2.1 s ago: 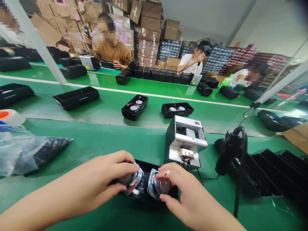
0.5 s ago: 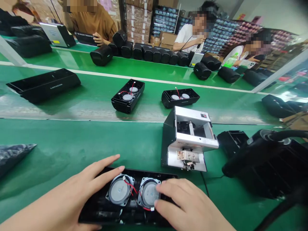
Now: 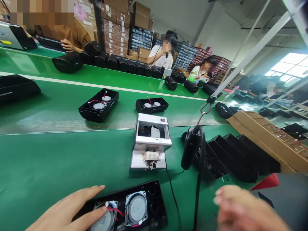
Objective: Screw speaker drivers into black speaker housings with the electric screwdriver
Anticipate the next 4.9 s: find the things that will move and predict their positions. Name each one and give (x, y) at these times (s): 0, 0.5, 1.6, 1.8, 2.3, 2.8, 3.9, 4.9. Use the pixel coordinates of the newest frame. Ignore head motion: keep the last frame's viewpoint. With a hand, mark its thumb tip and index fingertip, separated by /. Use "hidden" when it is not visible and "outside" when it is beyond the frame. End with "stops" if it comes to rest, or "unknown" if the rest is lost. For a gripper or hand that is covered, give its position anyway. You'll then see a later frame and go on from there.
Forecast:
black speaker housing: hidden (123, 218) (125, 217) (118, 222) (115, 223) (115, 222) (119, 223) (118, 222)
black electric screwdriver: (191, 148) (213, 149) (198, 172) (194, 178) (185, 166) (181, 165) (171, 167) (173, 176)
right hand: (215, 200)/(209, 197) (227, 158)/(206, 133) (227, 164)/(197, 135) (211, 168)/(199, 151) (188, 165)/(181, 168) (178, 157)/(165, 172) (189, 190)/(153, 155) unknown

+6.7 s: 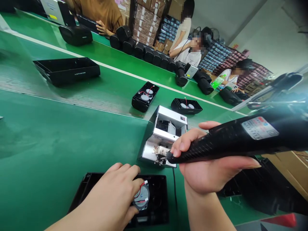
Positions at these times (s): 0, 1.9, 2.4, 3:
black electric screwdriver: (236, 138) (216, 222) (213, 224) outside
right hand: (277, 156)/(201, 127) (205, 201)/outside (186, 216)/(176, 210) (189, 230)/outside

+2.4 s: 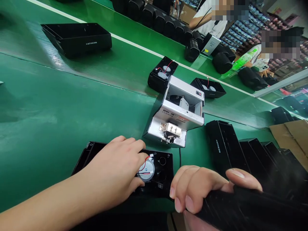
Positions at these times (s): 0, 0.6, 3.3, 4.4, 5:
black speaker housing: (125, 170) (125, 173) (121, 186) (123, 184) (122, 183)
black electric screwdriver: (245, 209) outside hidden (182, 167) (194, 161)
left hand: (138, 178)/(141, 169) (137, 178)/(141, 169) (148, 174)/(148, 185) (100, 218)/(105, 147) (100, 211)/(105, 147)
right hand: (202, 195)/(187, 187) (200, 208)/(185, 230) unknown

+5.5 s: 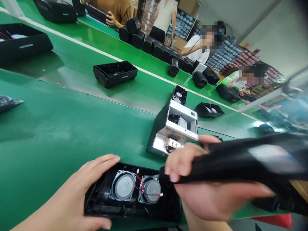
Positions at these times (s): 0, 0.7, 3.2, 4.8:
black electric screwdriver: (236, 164) (251, 134) (203, 223) (263, 130)
right hand: (283, 190)/(202, 140) outside/(226, 118) (182, 207)/outside (295, 141)/(220, 117)

